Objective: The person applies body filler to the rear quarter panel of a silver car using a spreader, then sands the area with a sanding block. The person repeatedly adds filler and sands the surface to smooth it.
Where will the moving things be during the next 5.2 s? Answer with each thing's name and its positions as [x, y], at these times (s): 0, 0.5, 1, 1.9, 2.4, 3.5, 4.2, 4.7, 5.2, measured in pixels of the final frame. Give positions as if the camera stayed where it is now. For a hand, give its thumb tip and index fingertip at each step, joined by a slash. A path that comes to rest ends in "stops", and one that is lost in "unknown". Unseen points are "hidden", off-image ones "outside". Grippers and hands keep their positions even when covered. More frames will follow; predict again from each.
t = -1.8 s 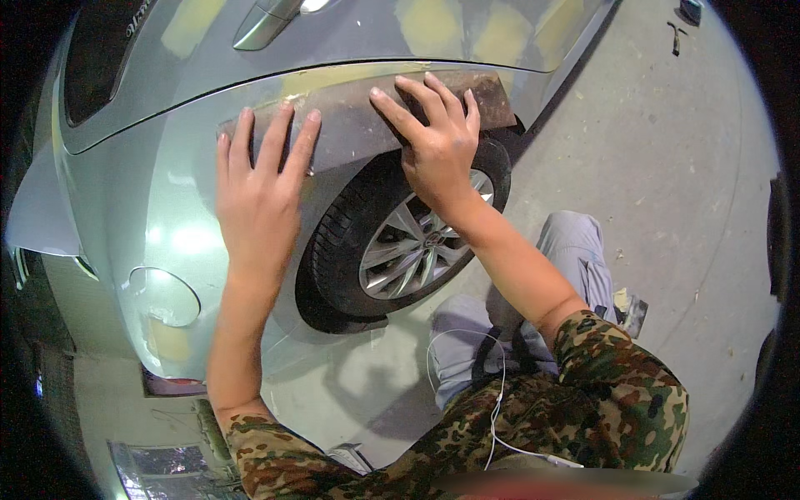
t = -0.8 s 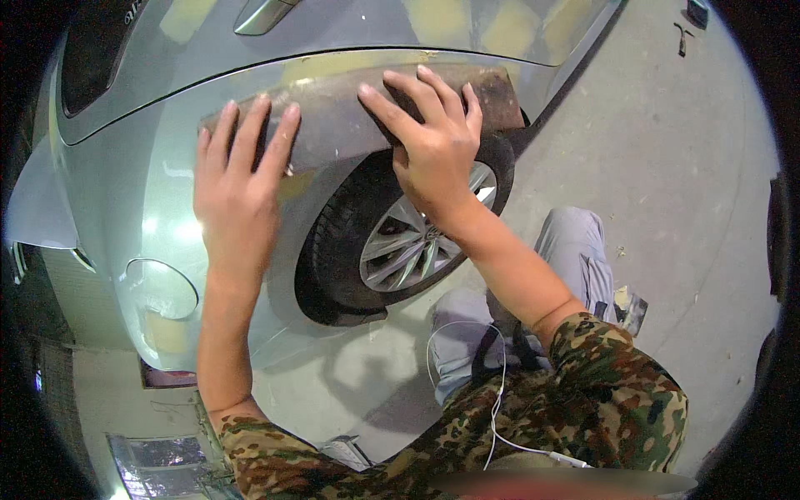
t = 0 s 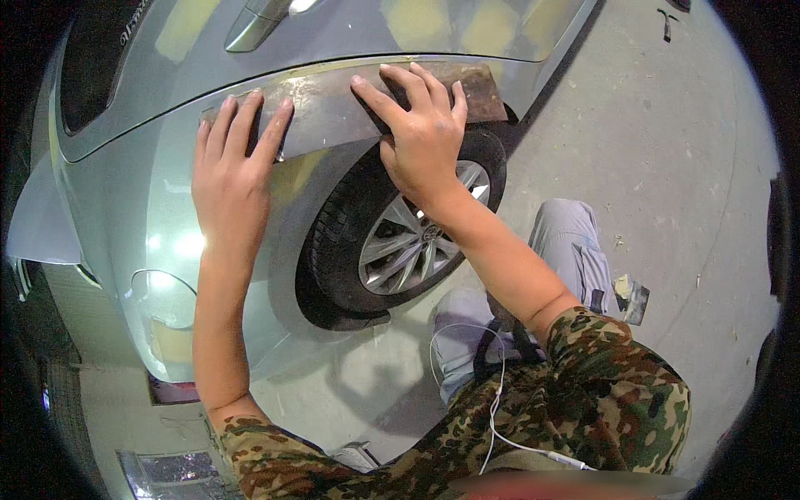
long rusty metal spreader blade: [342, 105] [339, 104] [333, 139] [382, 175] [400, 164] [422, 172] [428, 161] [399, 96] [394, 85]
left hand: [259, 147]/[286, 102] [257, 143]/[281, 93] [248, 200]/[268, 149] [317, 255]/[319, 216] [359, 256]/[360, 221] [373, 238]/[387, 203] [383, 227]/[395, 193] [327, 142]/[358, 94] [311, 131]/[343, 79]
right hand: [386, 123]/[355, 89] [389, 120]/[356, 79] [389, 155]/[343, 115] [399, 170]/[368, 160] [412, 180]/[390, 172] [437, 172]/[413, 165] [448, 159]/[424, 149] [442, 113]/[407, 73] [436, 98]/[403, 62]

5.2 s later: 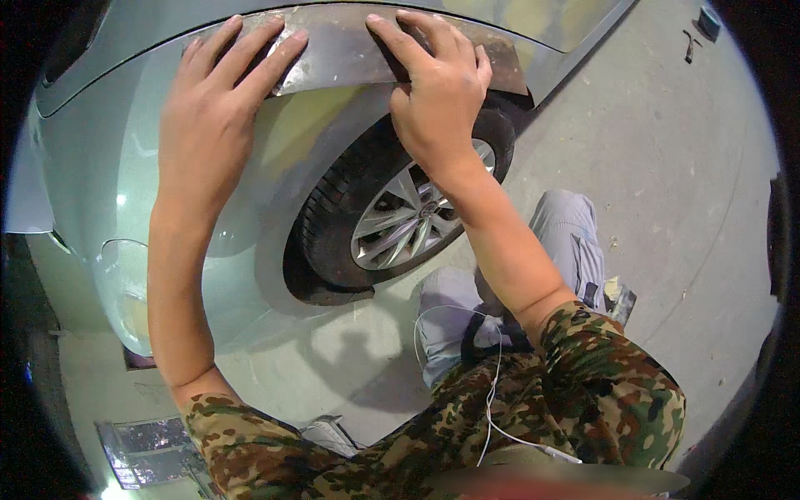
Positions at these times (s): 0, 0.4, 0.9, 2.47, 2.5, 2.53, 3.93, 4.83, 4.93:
long rusty metal spreader blade: [354, 47] [337, 107] [345, 140] [422, 222] [419, 222] [416, 225] [366, 309] [364, 324] [367, 321]
small rectangular metal spreader: [622, 304] [622, 304] [622, 304] [613, 305] [613, 304] [613, 306] [494, 117] [458, 102] [455, 105]
left hand: [258, 83]/[300, 34] [255, 159]/[283, 113] [276, 204]/[294, 159] [433, 232]/[429, 209] [435, 234]/[429, 210] [433, 236]/[427, 213] [402, 296]/[394, 285] [402, 308]/[383, 293] [405, 307]/[387, 290]
right hand: [401, 72]/[370, 28] [394, 122]/[351, 81] [373, 134]/[341, 115] [615, 311]/[631, 315] [616, 309]/[632, 313] [616, 308]/[631, 313] [507, 145]/[499, 118] [443, 111]/[425, 96] [438, 119]/[421, 105]

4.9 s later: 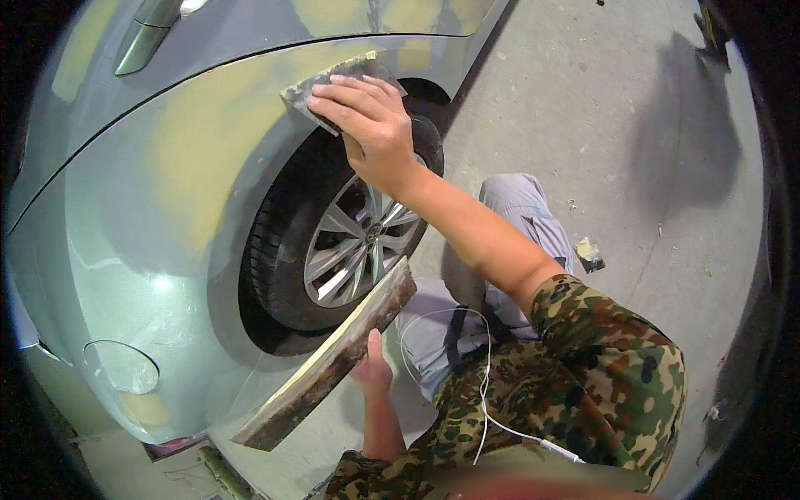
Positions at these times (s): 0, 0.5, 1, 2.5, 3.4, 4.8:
long rusty metal spreader blade: [335, 357] [333, 342] [333, 351] [345, 348] [325, 323] [365, 346]
small rectangular metal spreader: [338, 89] [404, 252] [404, 153] [337, 43] [450, 98] [231, 41]
left hand: [371, 333]/[347, 319] [375, 328]/[354, 310] [371, 331]/[346, 318] [390, 324]/[371, 310] [370, 309]/[335, 291] [398, 308]/[388, 296]
right hand: [342, 114]/[314, 104] [438, 249]/[406, 252] [432, 160]/[411, 149] [360, 49]/[341, 33] [450, 90]/[438, 82] [261, 54]/[226, 37]

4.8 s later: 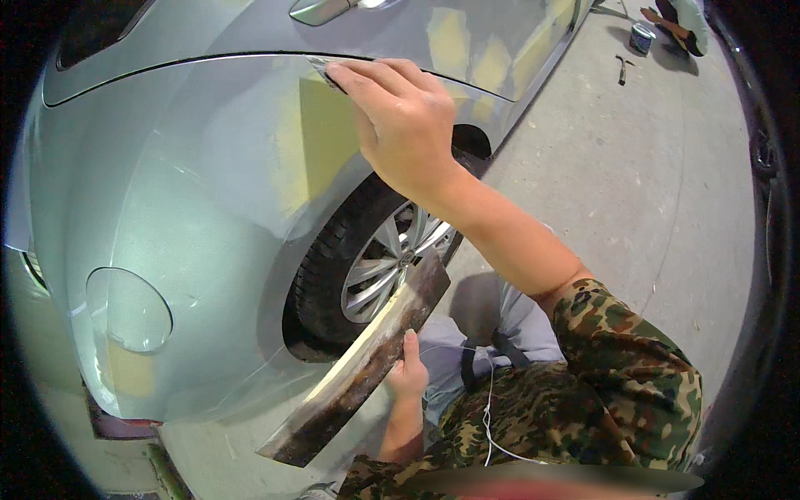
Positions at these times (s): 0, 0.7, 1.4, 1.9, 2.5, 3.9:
small rectangular metal spreader: [338, 72] [352, 96] [356, 96] [346, 100] [350, 90] [346, 105]
left hand: [402, 334]/[394, 323] [417, 337]/[406, 326] [421, 339]/[407, 325] [418, 339]/[408, 328] stops
right hand: [357, 92]/[336, 69] [348, 123]/[333, 102] [352, 116]/[334, 100] [348, 126]/[326, 109] [353, 115]/[330, 96] [351, 125]/[327, 108]

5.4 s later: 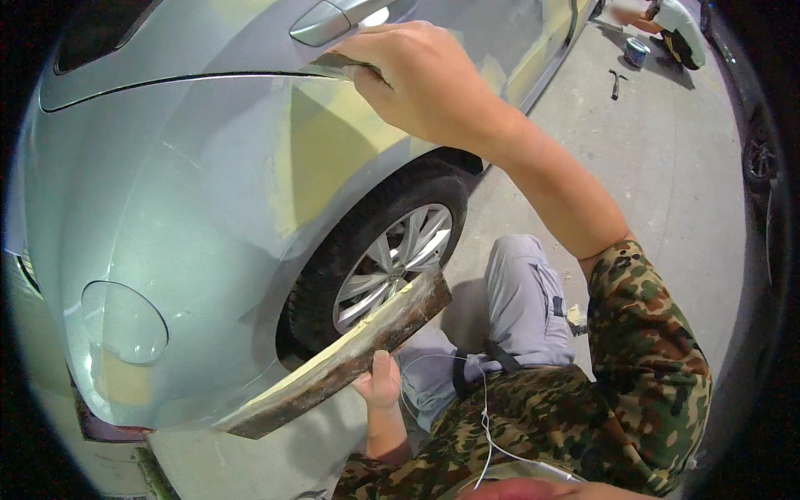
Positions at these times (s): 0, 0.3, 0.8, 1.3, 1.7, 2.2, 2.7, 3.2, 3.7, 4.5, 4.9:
long rusty metal spreader blade: [348, 357] [349, 356] [350, 351] [403, 288] [383, 315] [382, 346] [381, 352] [361, 345] [336, 336] [358, 327] [362, 325]
small rectangular metal spreader: [335, 65] [337, 65] [403, 84] [474, 231] [434, 157] [388, 123] [386, 119] [384, 201] [504, 194] [478, 230] [468, 238]
left hand: [381, 354]/[350, 331] [386, 353]/[354, 327] [388, 347]/[358, 322] [444, 303]/[434, 278] [425, 324]/[410, 293] [431, 352]/[410, 319] [433, 355]/[408, 320] [407, 348]/[377, 318] [374, 329]/[346, 302] [395, 314]/[379, 296] [414, 307]/[407, 293]
right hand: [360, 74]/[336, 55] [362, 69]/[335, 51] [420, 86]/[400, 73] [454, 227]/[444, 238] [420, 134]/[408, 136] [373, 93]/[365, 96] [373, 89]/[366, 93] [411, 180]/[393, 171] [510, 198]/[498, 189] [484, 228]/[482, 223] [472, 219]/[461, 218]

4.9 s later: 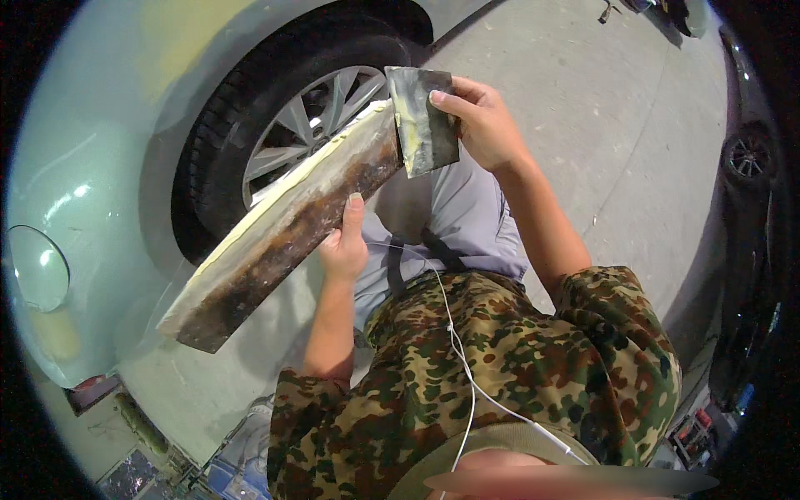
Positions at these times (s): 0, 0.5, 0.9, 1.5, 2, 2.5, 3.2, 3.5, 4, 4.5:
long rusty metal spreader blade: [290, 225] [268, 262] [241, 285] [245, 308] [248, 300] [241, 298] [243, 297] [241, 287] [281, 227] [251, 294]
small rectangular metal spreader: [424, 120] [360, 66] outside outside outside outside outside [208, 28] [403, 127] outside
left hand: [352, 200]/[343, 181] [304, 239]/[286, 219] [284, 262]/[272, 247] [294, 280]/[285, 268] [283, 276]/[295, 272] [294, 270]/[279, 254] [291, 267]/[287, 258] [300, 258]/[309, 267] [317, 231]/[295, 201] [293, 278]/[250, 255]
right hand: [433, 98]/[418, 94] [380, 74]/[369, 49] outside outside unknown

